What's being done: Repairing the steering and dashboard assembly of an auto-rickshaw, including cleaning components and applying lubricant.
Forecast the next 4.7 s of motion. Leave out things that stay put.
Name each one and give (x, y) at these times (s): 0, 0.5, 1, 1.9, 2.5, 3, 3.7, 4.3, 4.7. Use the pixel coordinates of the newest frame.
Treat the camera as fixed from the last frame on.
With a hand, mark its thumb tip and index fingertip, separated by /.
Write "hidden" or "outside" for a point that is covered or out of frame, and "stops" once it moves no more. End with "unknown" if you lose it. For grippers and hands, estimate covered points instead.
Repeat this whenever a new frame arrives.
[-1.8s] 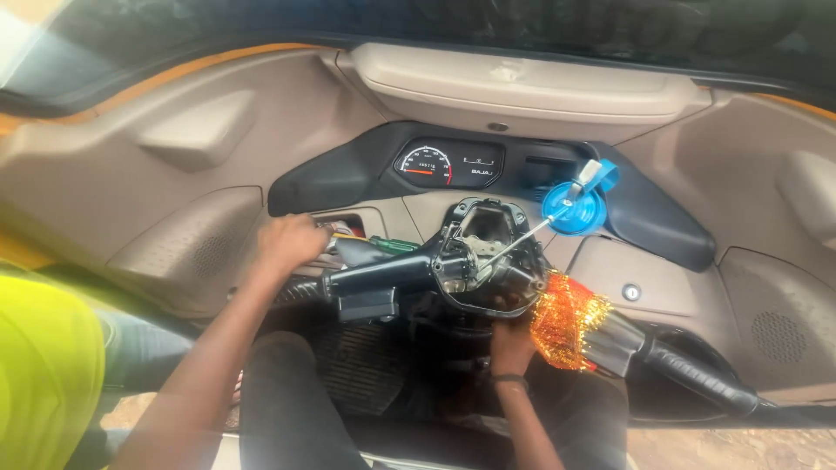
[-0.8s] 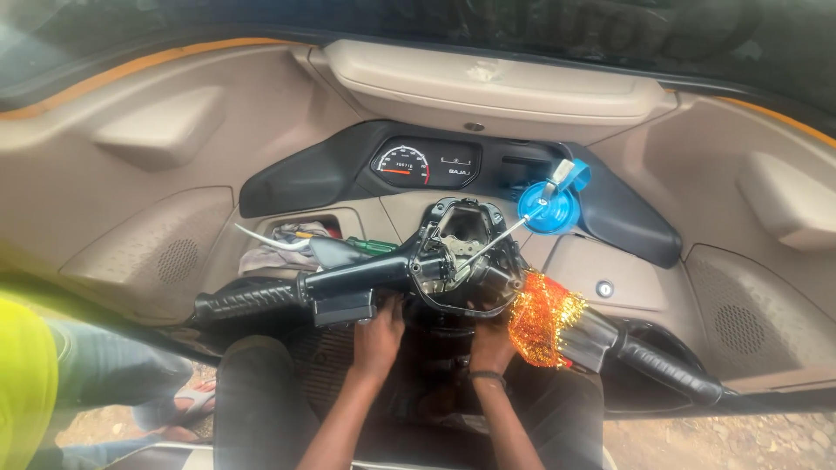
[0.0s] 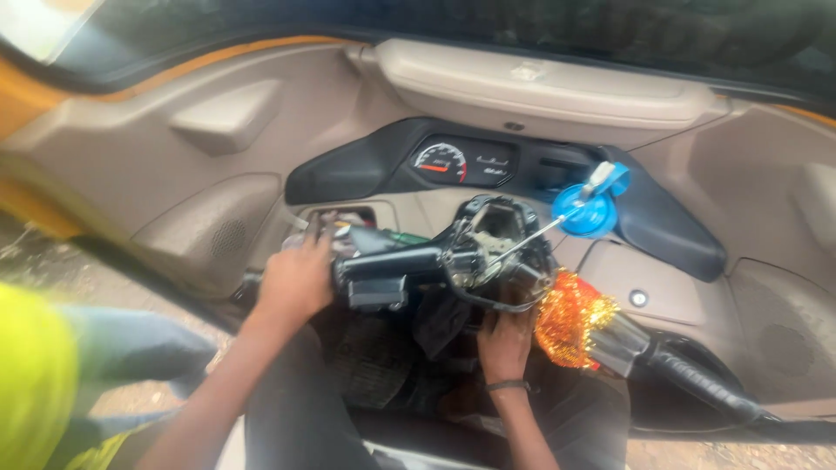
left hand: (318, 282)/(320, 216) (320, 267)/(322, 228) (332, 275)/(333, 231) (513, 236)/(511, 233) (509, 240)/(507, 236) (509, 235)/(509, 229) stops
right hand: (491, 310)/(509, 278) (492, 408)/(502, 388) (602, 178)/(627, 161) (605, 159)/(624, 168) (610, 168)/(624, 178) (610, 167)/(625, 182) (615, 166)/(625, 175) (612, 170)/(628, 180) (611, 174)/(625, 182)

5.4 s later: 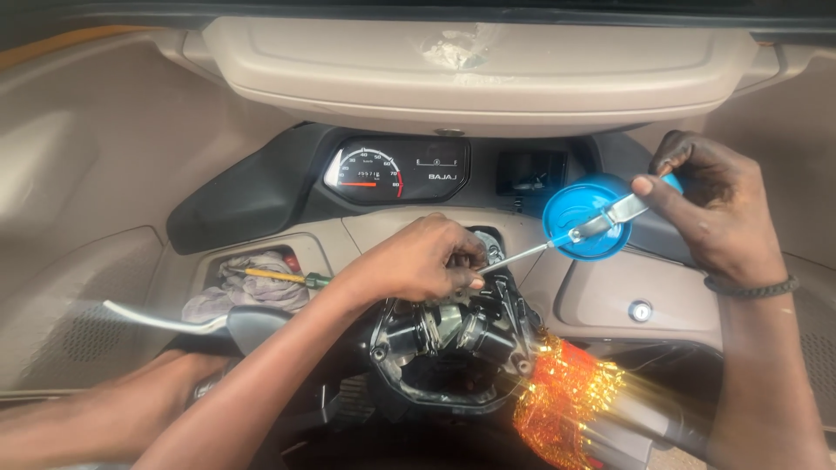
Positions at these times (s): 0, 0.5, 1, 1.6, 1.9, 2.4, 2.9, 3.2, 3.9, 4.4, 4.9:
blue oil can with long spout: (588, 219) (687, 344) outside outside outside outside outside outside outside outside outside
left hand: (477, 284)/(474, 271) (467, 345)/(475, 342) (450, 457)/(475, 435) (450, 422)/(462, 434) (442, 417)/(451, 421) (428, 406)/(436, 406) (433, 405)/(433, 402) (431, 428)/(436, 424) outside outside outside
right hand: (633, 186)/(653, 188) (736, 356)/(761, 346) outside outside outside outside/(437, 465) (446, 381)/(436, 377) (444, 374)/(434, 370) (444, 381)/(440, 374) (453, 392)/(444, 380) (448, 390)/(437, 380)

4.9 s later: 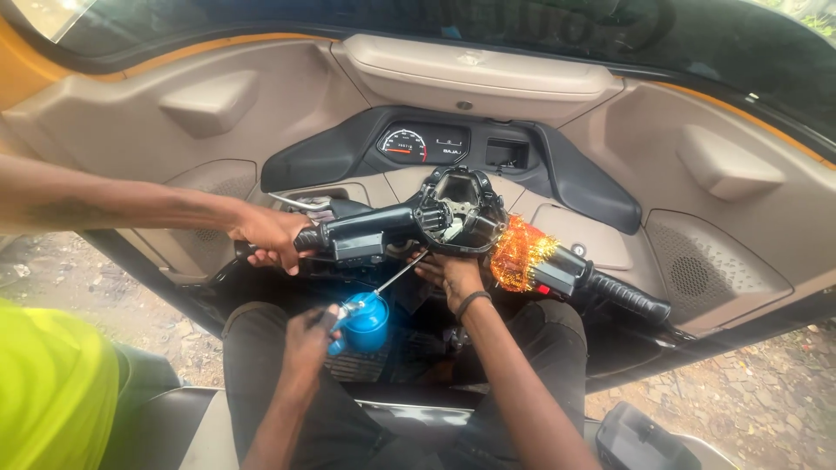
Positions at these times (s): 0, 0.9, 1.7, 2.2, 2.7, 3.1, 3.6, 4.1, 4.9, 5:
blue oil can with long spout: (363, 321) (375, 324) (385, 331) (378, 331) (397, 339) (432, 327) (425, 324) (426, 323) (420, 319) (417, 318)
left hand: (338, 308)/(343, 318) (352, 319)/(360, 325) (367, 334)/(374, 338) (364, 336)/(369, 339) (381, 348)/(390, 348) (439, 344)/(440, 338) (437, 346)/(434, 339) (436, 346)/(436, 340) (434, 348)/(424, 340) (431, 349)/(421, 340)

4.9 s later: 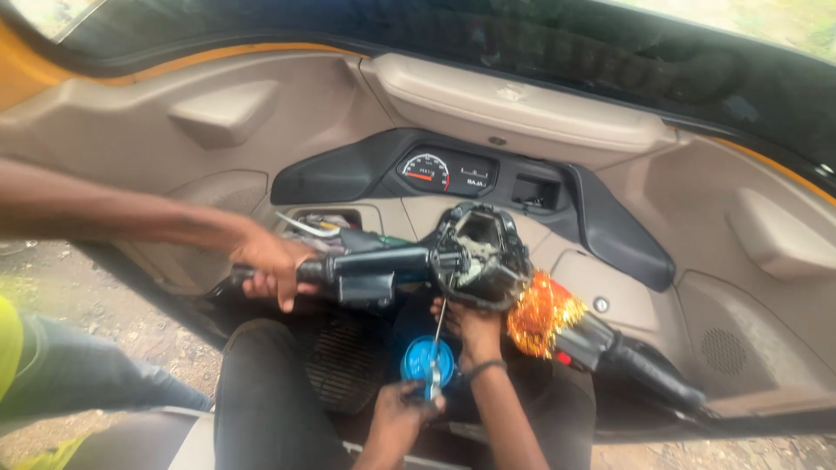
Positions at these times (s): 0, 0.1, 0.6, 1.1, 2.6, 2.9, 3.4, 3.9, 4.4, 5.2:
blue oil can with long spout: (428, 364) (424, 362) (423, 340) (422, 336) (420, 360) (412, 388) (412, 389) (413, 388) (440, 373) (434, 343)
left hand: (441, 401)/(430, 386) (438, 401)/(427, 385) (290, 292)/(310, 283) (291, 291)/(309, 283) (297, 297)/(314, 295) (422, 430)/(405, 409) (421, 430)/(404, 409) (425, 432)/(409, 413) (451, 410)/(444, 396) (293, 286)/(313, 273)
right hand: (451, 301)/(449, 294) (447, 298)/(445, 291) (444, 292)/(440, 295) (444, 299)/(440, 305) (443, 308)/(437, 307) (443, 297)/(437, 296) (447, 300)/(441, 297) (444, 300)/(438, 297) (445, 300)/(441, 295) (448, 293)/(448, 292)

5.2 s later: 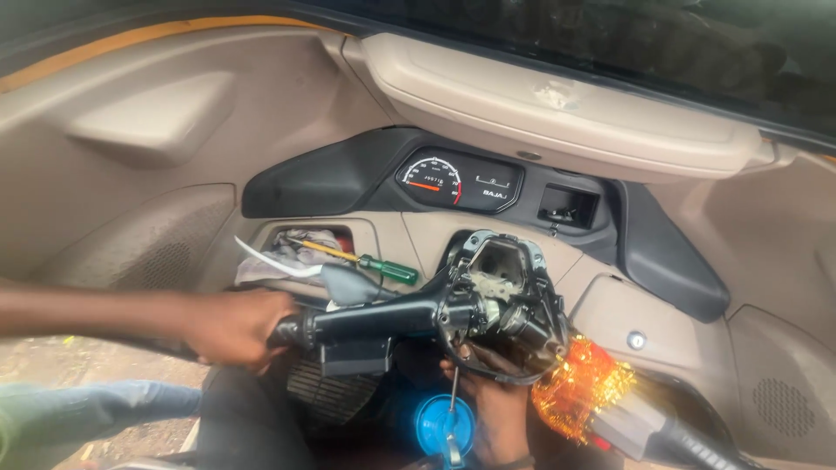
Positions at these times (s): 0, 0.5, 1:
blue oil can with long spout: (445, 427) (438, 409) (438, 428)
left hand: (267, 351)/(294, 324) (257, 352)/(270, 341) (297, 350)/(319, 327)

